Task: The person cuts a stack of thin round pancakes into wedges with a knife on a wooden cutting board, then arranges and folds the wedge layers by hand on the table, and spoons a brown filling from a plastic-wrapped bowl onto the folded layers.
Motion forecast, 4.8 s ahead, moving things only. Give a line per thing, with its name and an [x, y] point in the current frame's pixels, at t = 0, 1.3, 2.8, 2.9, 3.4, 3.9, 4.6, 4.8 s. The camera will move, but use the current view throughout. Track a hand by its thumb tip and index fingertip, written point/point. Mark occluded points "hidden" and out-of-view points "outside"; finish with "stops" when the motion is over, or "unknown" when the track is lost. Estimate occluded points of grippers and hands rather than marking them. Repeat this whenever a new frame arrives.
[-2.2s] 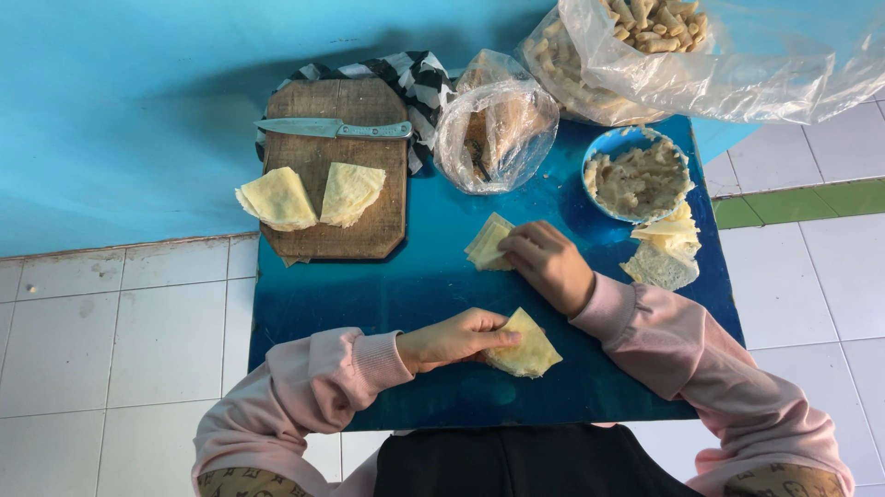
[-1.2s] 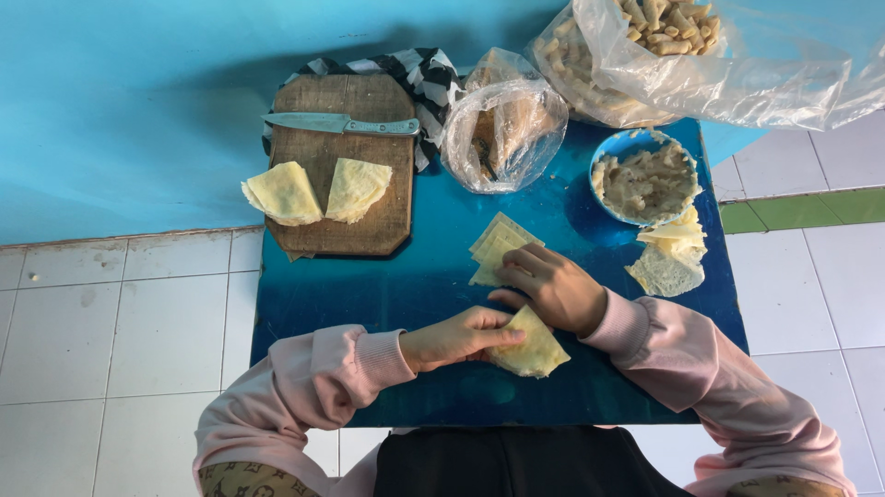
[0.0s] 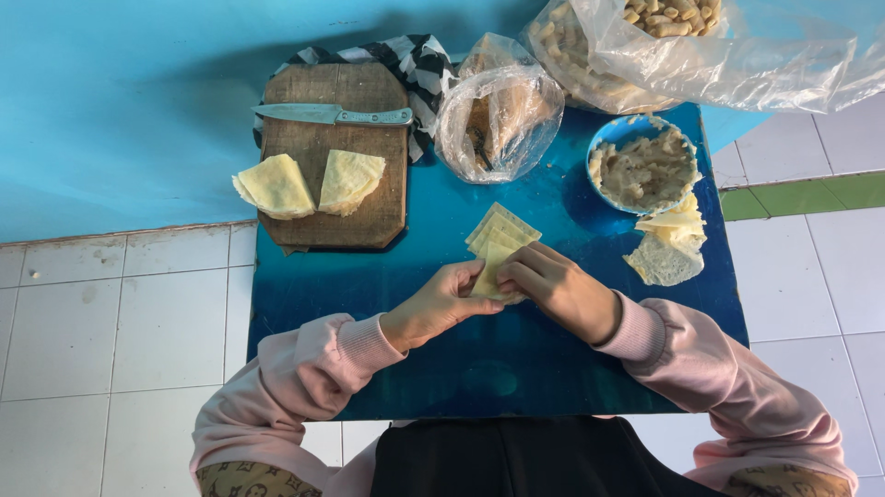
small stack of pancake wedges: [498, 273] [518, 324] [525, 356] [525, 356] [526, 357] [526, 357] [501, 284] [499, 284]
thin pancake wedge: hidden [520, 239] [498, 262] [499, 263] [492, 261] [492, 262] [488, 253] [488, 253]
left hand: [500, 305]/[510, 280] [515, 331]/[525, 330] [518, 362]/[531, 360] [518, 362]/[530, 360] [520, 362]/[528, 364] [519, 363]/[527, 362] [471, 245]/[519, 268] [479, 257]/[519, 275]
right hand: [515, 291]/[507, 279] [521, 223]/[514, 219] [533, 269]/[542, 260] [535, 270]/[542, 262] [514, 298]/[508, 282] [513, 299]/[508, 283] [519, 317]/[519, 288] [515, 317]/[508, 295]

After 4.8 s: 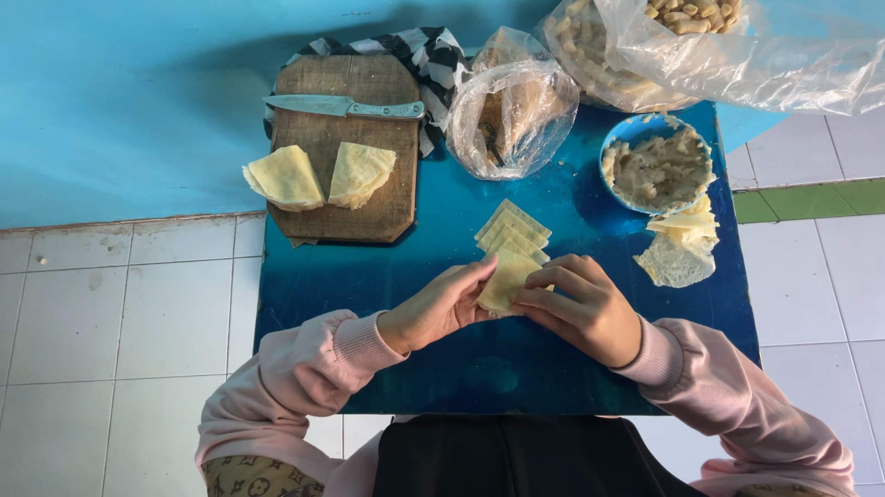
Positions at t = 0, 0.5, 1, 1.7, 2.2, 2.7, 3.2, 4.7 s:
small stack of pancake wedges: [507, 283] [515, 296] [531, 327] [534, 368] [534, 369] [535, 366] [535, 367] [536, 340]
thin pancake wedge: hidden hidden [539, 272] [497, 271] [497, 272] [517, 219] [499, 268] [505, 288]
left hand: [487, 255]/[527, 274] [516, 302]/[529, 297] [523, 337]/[534, 334] [527, 375]/[527, 377] [526, 374]/[539, 373] [527, 373]/[541, 371] [528, 373]/[535, 374] [497, 275]/[542, 330]
right hand: [522, 316]/[517, 295] [525, 294]/[524, 282] [540, 259]/[540, 250] [517, 298]/[507, 282] [517, 290]/[514, 278] [528, 210]/[532, 197] [521, 266]/[514, 252] [532, 291]/[515, 270]

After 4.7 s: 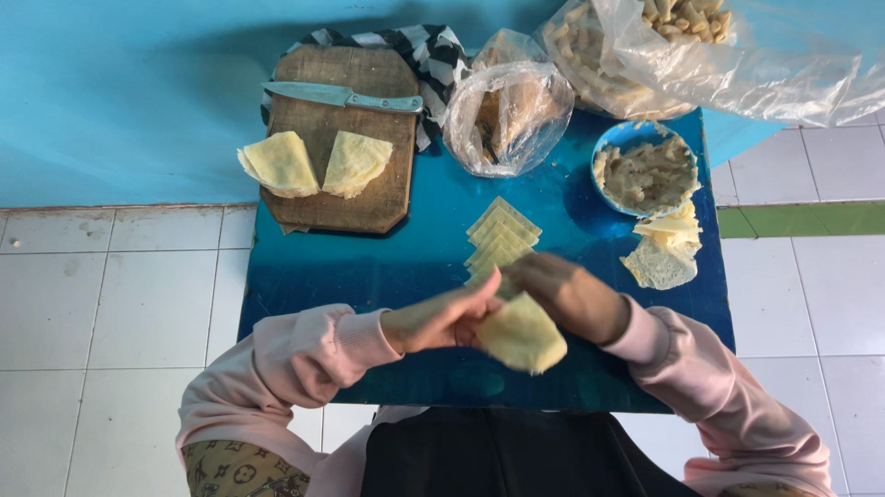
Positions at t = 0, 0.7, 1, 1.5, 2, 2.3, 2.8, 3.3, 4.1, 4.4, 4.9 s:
small stack of pancake wedges: [523, 335] [499, 277] [496, 279] [505, 305] [515, 371] [515, 383] [517, 385] [517, 386] [504, 300] [504, 291] [501, 302]
thin pancake wedge: hidden hidden hidden [497, 288] [527, 215] [493, 261] [489, 277] [494, 271] [494, 271] hidden hidden
left hand: [487, 271]/[528, 327] [483, 253]/[515, 267] [500, 314]/[516, 278] [500, 307]/[510, 298] [505, 386]/[516, 380] [502, 397]/[517, 395] [501, 398]/[517, 394] [502, 397]/[514, 395] [503, 299]/[512, 290] [491, 303]/[489, 250] [488, 313]/[479, 237]
right hand: [520, 288]/[505, 267] [516, 309]/[510, 289] [524, 301]/[515, 287] [512, 299]/[508, 282] [529, 241]/[531, 230] [513, 297]/[498, 276] [512, 314]/[494, 293] [510, 321]/[492, 299] [521, 295]/[519, 273] [513, 285]/[517, 273] [507, 299]/[515, 286]

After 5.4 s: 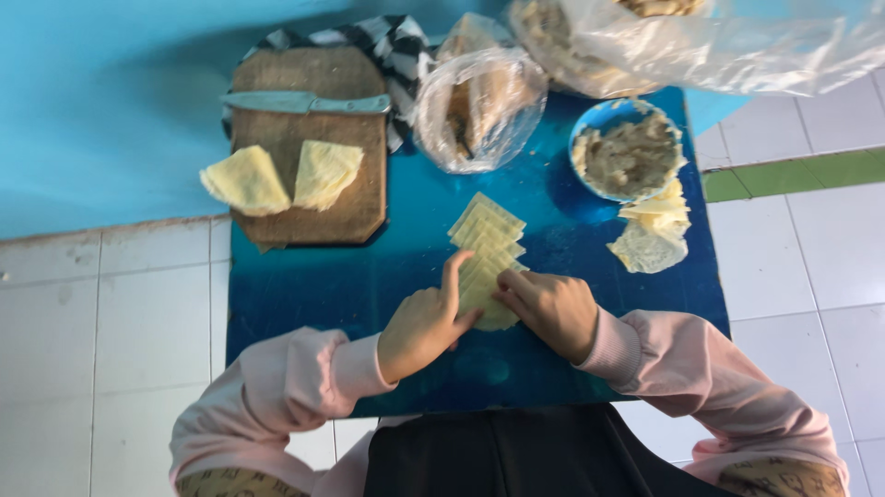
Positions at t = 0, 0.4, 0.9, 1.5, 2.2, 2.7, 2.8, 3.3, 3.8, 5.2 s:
left hand: [482, 311]/[466, 250] [471, 320]/[470, 306] [489, 349]/[469, 305] [490, 349]/[471, 306] [494, 342]/[473, 301] [501, 351]/[486, 299] stops
right hand: [498, 296]/[509, 288] [502, 301]/[506, 289] [585, 228]/[605, 160] [598, 210]/[605, 190] [588, 235]/[589, 190] [511, 310]/[481, 274] [515, 303]/[484, 268] [516, 281]/[485, 250] [528, 251]/[492, 246] [513, 311]/[485, 272]

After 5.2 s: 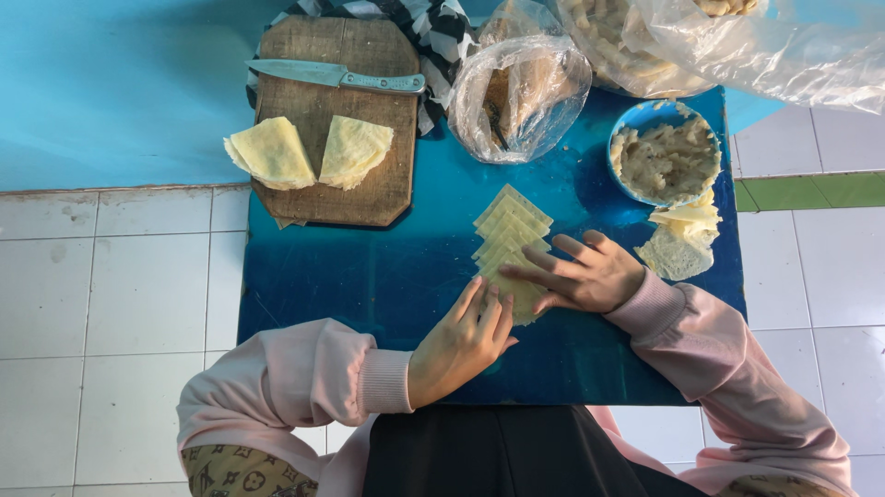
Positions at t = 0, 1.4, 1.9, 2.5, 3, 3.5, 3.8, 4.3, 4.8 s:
right hand: [531, 308]/[506, 266] [512, 218]/[499, 173] [585, 224]/[587, 188] [639, 212]/[637, 190] [639, 210]/[641, 193] [630, 215]/[642, 193] [641, 219]/[643, 194] [529, 321]/[512, 272] [541, 309]/[518, 271]

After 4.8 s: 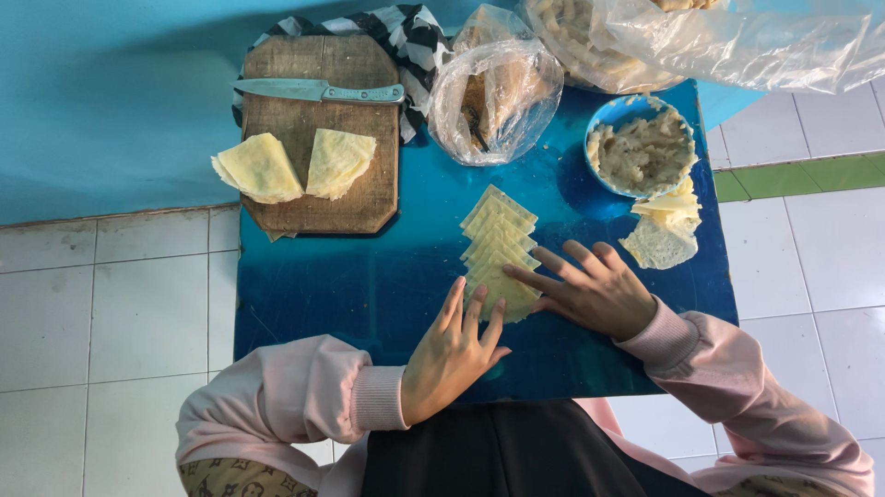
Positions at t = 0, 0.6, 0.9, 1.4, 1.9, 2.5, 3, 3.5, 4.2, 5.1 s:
right hand: [532, 306]/[506, 269] [515, 303]/[488, 265] [527, 280]/[494, 246] [525, 250]/[501, 210] [508, 247]/[485, 209] [514, 216]/[493, 177] [541, 234]/[500, 278] [525, 308]/[499, 267] [527, 323]/[494, 277] [523, 239]/[493, 197]

